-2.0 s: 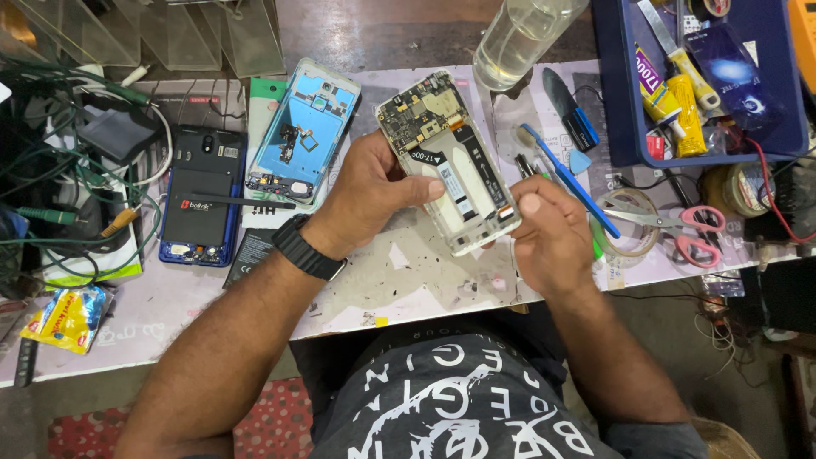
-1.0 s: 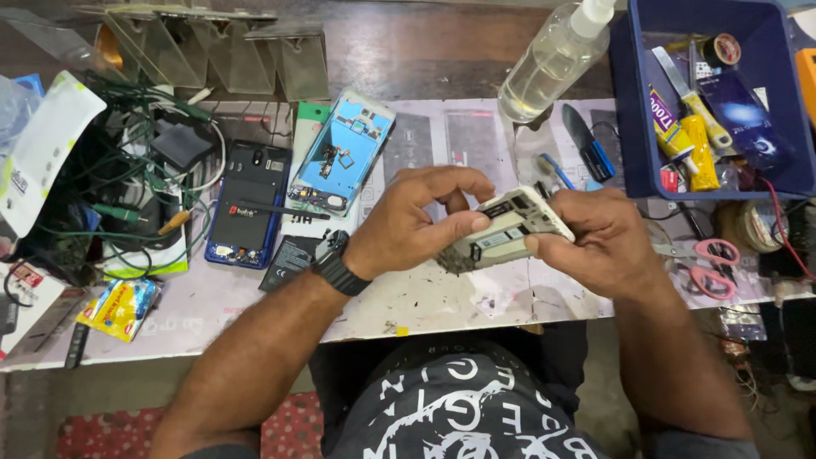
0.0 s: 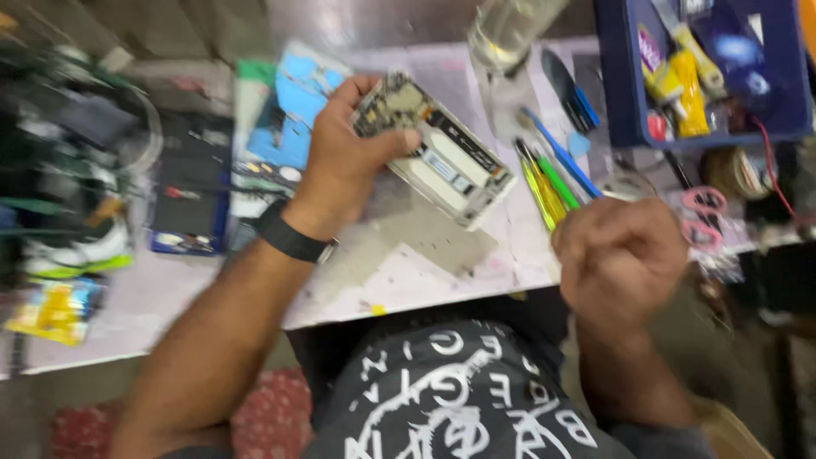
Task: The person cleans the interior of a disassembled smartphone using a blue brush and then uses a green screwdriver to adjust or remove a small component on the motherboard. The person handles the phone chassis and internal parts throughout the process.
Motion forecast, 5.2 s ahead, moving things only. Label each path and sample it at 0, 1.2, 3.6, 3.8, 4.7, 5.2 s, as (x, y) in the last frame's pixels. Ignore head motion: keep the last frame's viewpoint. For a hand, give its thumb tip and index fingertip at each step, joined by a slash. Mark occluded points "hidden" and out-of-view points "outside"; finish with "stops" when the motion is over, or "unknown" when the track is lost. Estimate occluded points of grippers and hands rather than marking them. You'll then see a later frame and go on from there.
white disassembled smartphone chassis: (433, 150) (423, 182) (438, 203) stops
left hand: (415, 136)/(398, 87) (424, 160)/(417, 127) (249, 24)/(251, 37) (205, 4)/(223, 37) outside/(178, 13) (194, 2)/(201, 21)
right hand: (579, 244)/(594, 239) outside (369, 237)/(363, 223) (334, 194)/(331, 181) (295, 153)/(288, 126) (295, 150)/(295, 106)

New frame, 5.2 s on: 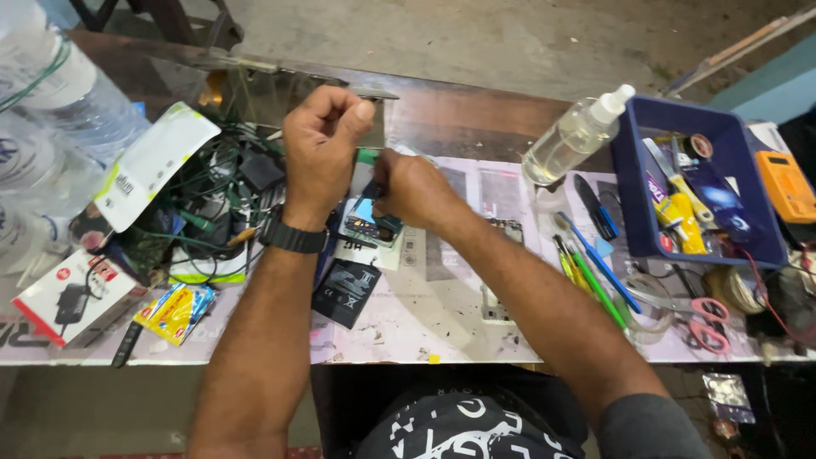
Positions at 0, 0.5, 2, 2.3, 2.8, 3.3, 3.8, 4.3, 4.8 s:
white disassembled smartphone chassis: (502, 270) (502, 270) (502, 270) (502, 270) (490, 262) stops
small black charging-port circuit board: (374, 190) (494, 224) (521, 315) (503, 322) stops
left hand: (367, 106)/(360, 116) (450, 185)/(444, 184) (484, 282)/(479, 277) (478, 296)/(476, 290) (480, 309)/(481, 300) (493, 255)/(489, 260) (484, 232)/(490, 242) (481, 289)/(485, 265) (476, 292)/(481, 269)
right hand: (376, 210)/(383, 178) (479, 240)/(491, 214) (527, 328)/(531, 308) (515, 337)/(518, 316) (513, 331)/(514, 318) (516, 327)/(516, 318) (515, 327)/(517, 321) (517, 328)/(517, 315) (517, 331)/(520, 315)

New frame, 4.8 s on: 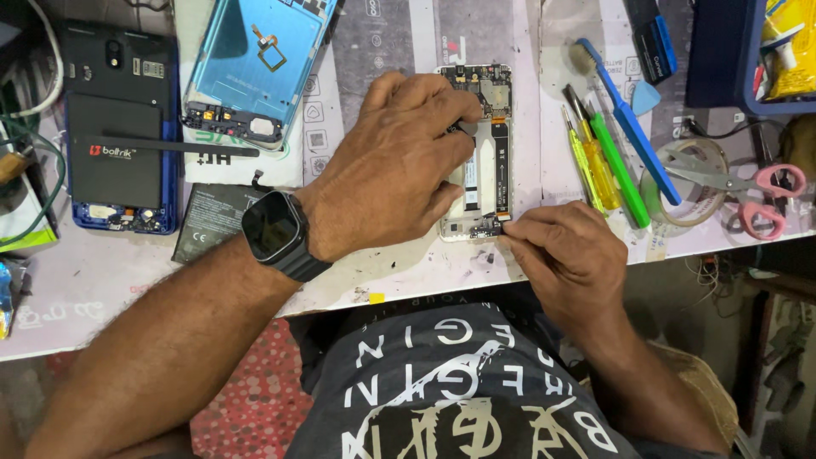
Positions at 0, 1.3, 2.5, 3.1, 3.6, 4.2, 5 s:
white disassembled smartphone chassis: (478, 153) (476, 154) (481, 146) (483, 122) (482, 122) (528, 76) (492, 38)
small black charging-port circuit board: (487, 228) (484, 228) (494, 219) (490, 197) (486, 204) (511, 179) (501, 160)
left hand: (452, 191)/(460, 156) (452, 188)/(462, 152) (470, 181)/(437, 137) (449, 213)/(438, 162) (446, 211)/(431, 153) (496, 171)/(530, 116) (482, 155)/(508, 103)
right hand: (507, 239)/(514, 223) (507, 240)/(509, 225) (546, 204)/(549, 184) (482, 57)/(504, 27) (497, 74)/(511, 20) (573, 0)/outside (499, 183)/(528, 164)

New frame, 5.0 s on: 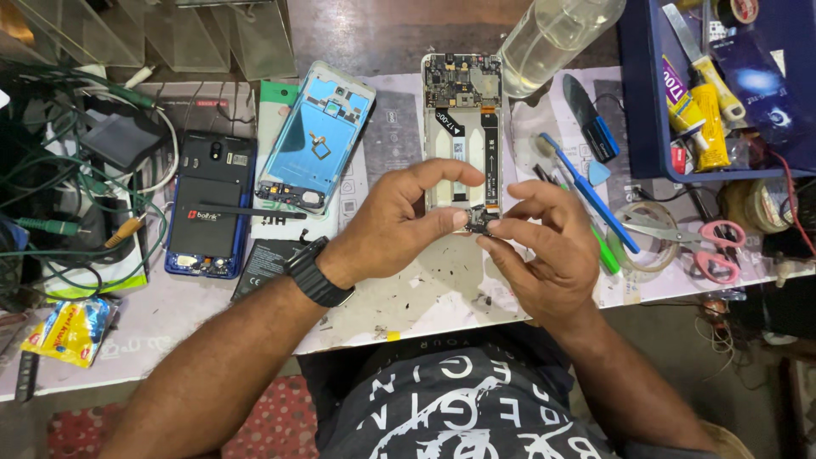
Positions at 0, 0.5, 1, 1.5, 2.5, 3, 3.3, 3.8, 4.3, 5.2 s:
white disassembled smartphone chassis: (463, 143) (466, 148) (466, 151) (469, 149) (473, 157) (472, 156) (472, 157) (473, 157) (470, 163) (469, 165)
small black charging-port circuit board: (479, 222) (482, 226) (484, 230) (483, 230) (478, 239) (478, 234) (477, 235) (475, 235) (477, 239) (482, 242)
left hand: (464, 217)/(479, 182) (467, 224)/(476, 200) (472, 236)/(477, 202) (467, 243)/(476, 204) (465, 248)/(475, 216) (464, 236)/(473, 211) stops
right hand: (481, 239)/(497, 222) (489, 241)/(501, 228) (496, 237)/(507, 230) (493, 240)/(513, 229) (498, 240)/(508, 222) (498, 238)/(501, 225) (497, 238)/(501, 227) (497, 239)/(501, 227) (501, 240)/(503, 230) (495, 258)/(503, 233)

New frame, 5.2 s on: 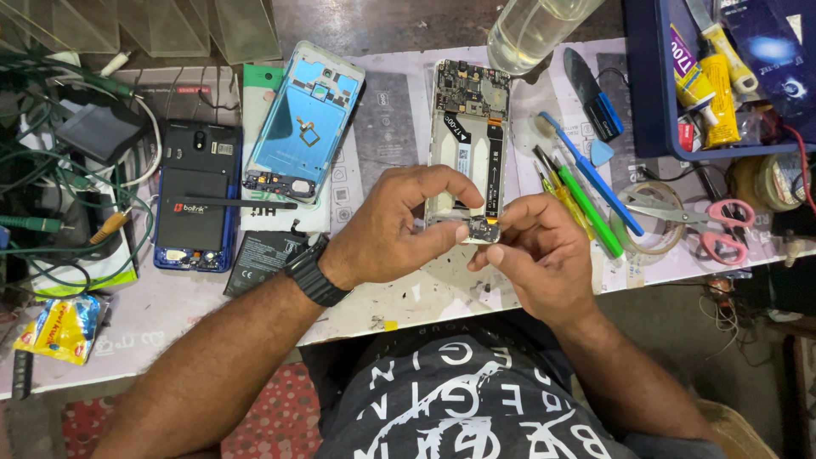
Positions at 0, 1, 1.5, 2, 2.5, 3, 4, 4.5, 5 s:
white disassembled smartphone chassis: (468, 150) (473, 149) (479, 151) (482, 147) (480, 148) (473, 151) (470, 155) (470, 155) (485, 148)
left hand: (463, 229)/(472, 201) (465, 238)/(474, 210) (451, 229)/(473, 213) (451, 225)/(474, 213) (463, 233)/(474, 215) (462, 234)/(468, 217) (455, 215)/(464, 214) (452, 218)/(466, 215) (448, 216)/(467, 214)

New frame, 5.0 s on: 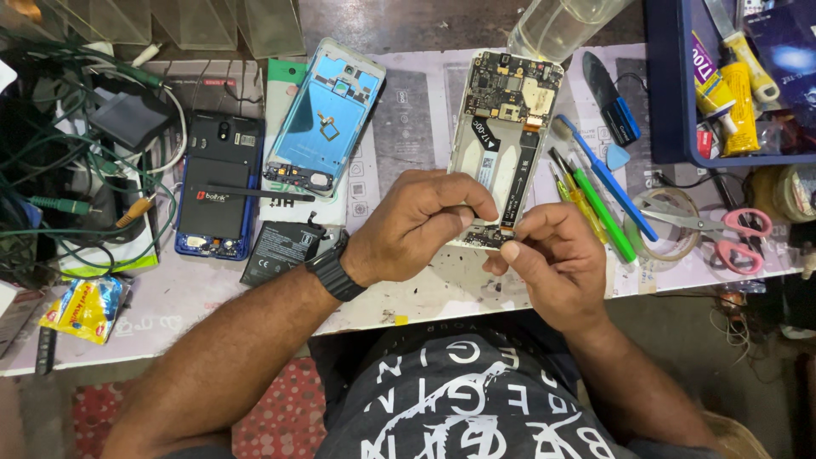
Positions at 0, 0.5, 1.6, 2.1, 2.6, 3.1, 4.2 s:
white disassembled smartphone chassis: (504, 149) (505, 149) (479, 156) (475, 154) (471, 155) (471, 158) (478, 162)
left hand: (465, 215)/(484, 213) (462, 216)/(492, 195) (465, 231)/(490, 190) (479, 235)/(489, 186) (480, 231)/(489, 181) (480, 234)/(489, 185) (480, 242)/(495, 191)

